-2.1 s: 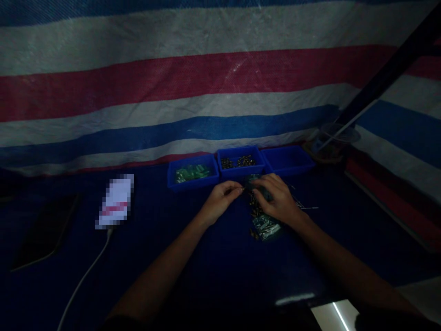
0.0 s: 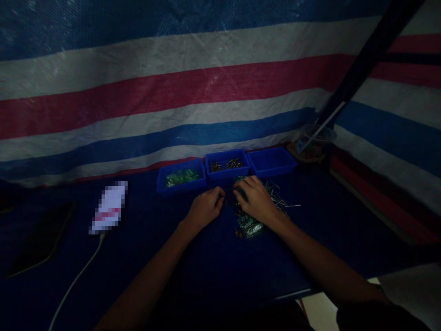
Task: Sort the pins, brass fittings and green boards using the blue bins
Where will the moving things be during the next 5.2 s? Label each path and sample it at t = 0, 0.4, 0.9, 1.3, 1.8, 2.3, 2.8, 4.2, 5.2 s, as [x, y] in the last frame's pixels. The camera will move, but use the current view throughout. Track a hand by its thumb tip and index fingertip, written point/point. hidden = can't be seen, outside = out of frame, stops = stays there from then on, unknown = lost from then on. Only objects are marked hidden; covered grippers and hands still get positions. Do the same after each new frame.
small brass fitting: hidden hidden [227, 198] [313, 148] [228, 194] [261, 170] [236, 167] hidden hidden
small brass fitting: hidden hidden hidden hidden hidden hidden hidden [247, 147] [237, 150]
left hand: [222, 200]/[226, 197] [228, 209]/[227, 206] [225, 200]/[226, 200] [234, 207]/[238, 203] [225, 193]/[227, 197] [231, 201]/[234, 197] [234, 205]/[238, 198] [232, 201]/[234, 194] [234, 213]/[240, 209]
right hand: [236, 191]/[233, 189] [235, 195]/[231, 193] [230, 200]/[228, 199] [307, 155]/[294, 153] [232, 198]/[230, 193] [270, 174]/[262, 174] [235, 171]/[237, 167] [250, 155]/[249, 146] [242, 157]/[243, 150]

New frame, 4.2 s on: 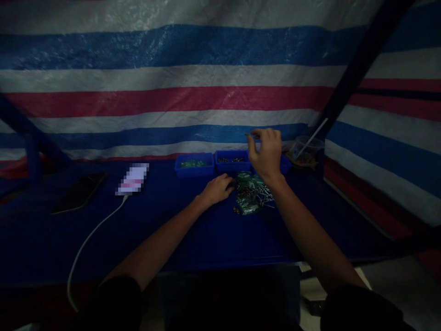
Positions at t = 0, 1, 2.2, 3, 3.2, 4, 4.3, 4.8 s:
green circuit board: [243, 177] [243, 177] [243, 177] [243, 177] [243, 177] [232, 174] [253, 119] [242, 177]
small brass fitting: [249, 135] [242, 140] [263, 141] hidden hidden hidden hidden hidden
left hand: [233, 189]/[236, 184] [234, 197]/[239, 195] [234, 191]/[236, 191] [233, 190]/[235, 193] [234, 190]/[236, 193] [226, 181]/[235, 169] [234, 187]/[238, 180] [233, 190]/[236, 190]
right hand: [251, 139]/[251, 136] [245, 144]/[246, 142] [261, 145]/[256, 140] [243, 186]/[244, 185] [246, 182]/[247, 184] [233, 166]/[231, 173] [258, 127]/[253, 119] [242, 180]/[245, 176]

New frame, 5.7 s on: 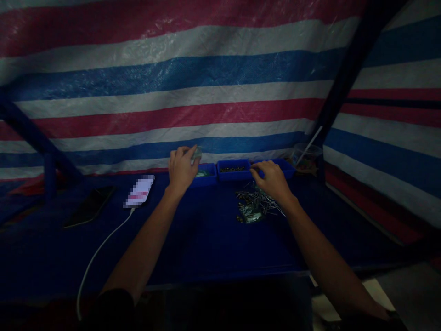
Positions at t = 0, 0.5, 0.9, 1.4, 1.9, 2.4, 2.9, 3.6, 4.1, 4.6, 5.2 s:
green circuit board: [196, 154] [198, 174] hidden hidden hidden hidden hidden hidden hidden hidden hidden
green circuit board: [251, 188] [251, 188] [253, 187] [225, 184] [200, 175] [199, 173] hidden hidden hidden hidden hidden
green circuit board: [252, 217] [252, 217] [252, 217] [252, 217] [252, 217] [237, 186] [205, 166] [200, 174] hidden hidden hidden
thin silver pin: hidden hidden hidden hidden hidden hidden hidden hidden [232, 195] [232, 193] [250, 164]
left hand: [200, 158]/[197, 148] [240, 207]/[242, 199] [227, 198]/[230, 196] [222, 184]/[224, 182] [211, 187]/[212, 176] [225, 182]/[232, 189] [200, 162]/[201, 163] [236, 205]/[238, 204] [229, 196]/[229, 198] [226, 195]/[227, 196] [228, 193]/[231, 193]
right hand: [252, 172]/[250, 171] [257, 185]/[255, 186] [255, 188]/[257, 180] [233, 192]/[224, 191] [254, 213]/[247, 200] [246, 184]/[243, 186] [261, 172]/[260, 168] [252, 194]/[251, 193] [238, 195]/[238, 198] [245, 185]/[246, 187] [256, 166]/[255, 168]

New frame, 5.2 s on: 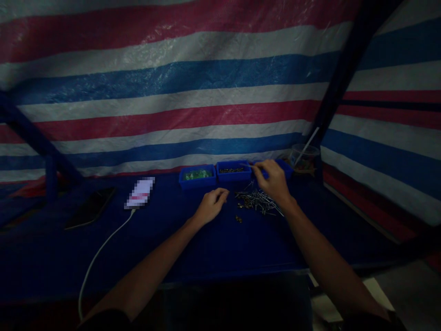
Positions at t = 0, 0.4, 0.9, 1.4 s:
thin silver pin: [248, 165] [262, 173] hidden hidden
right hand: [254, 167]/[253, 169] [262, 175]/[260, 175] [250, 187]/[250, 188] [231, 195]/[232, 199]

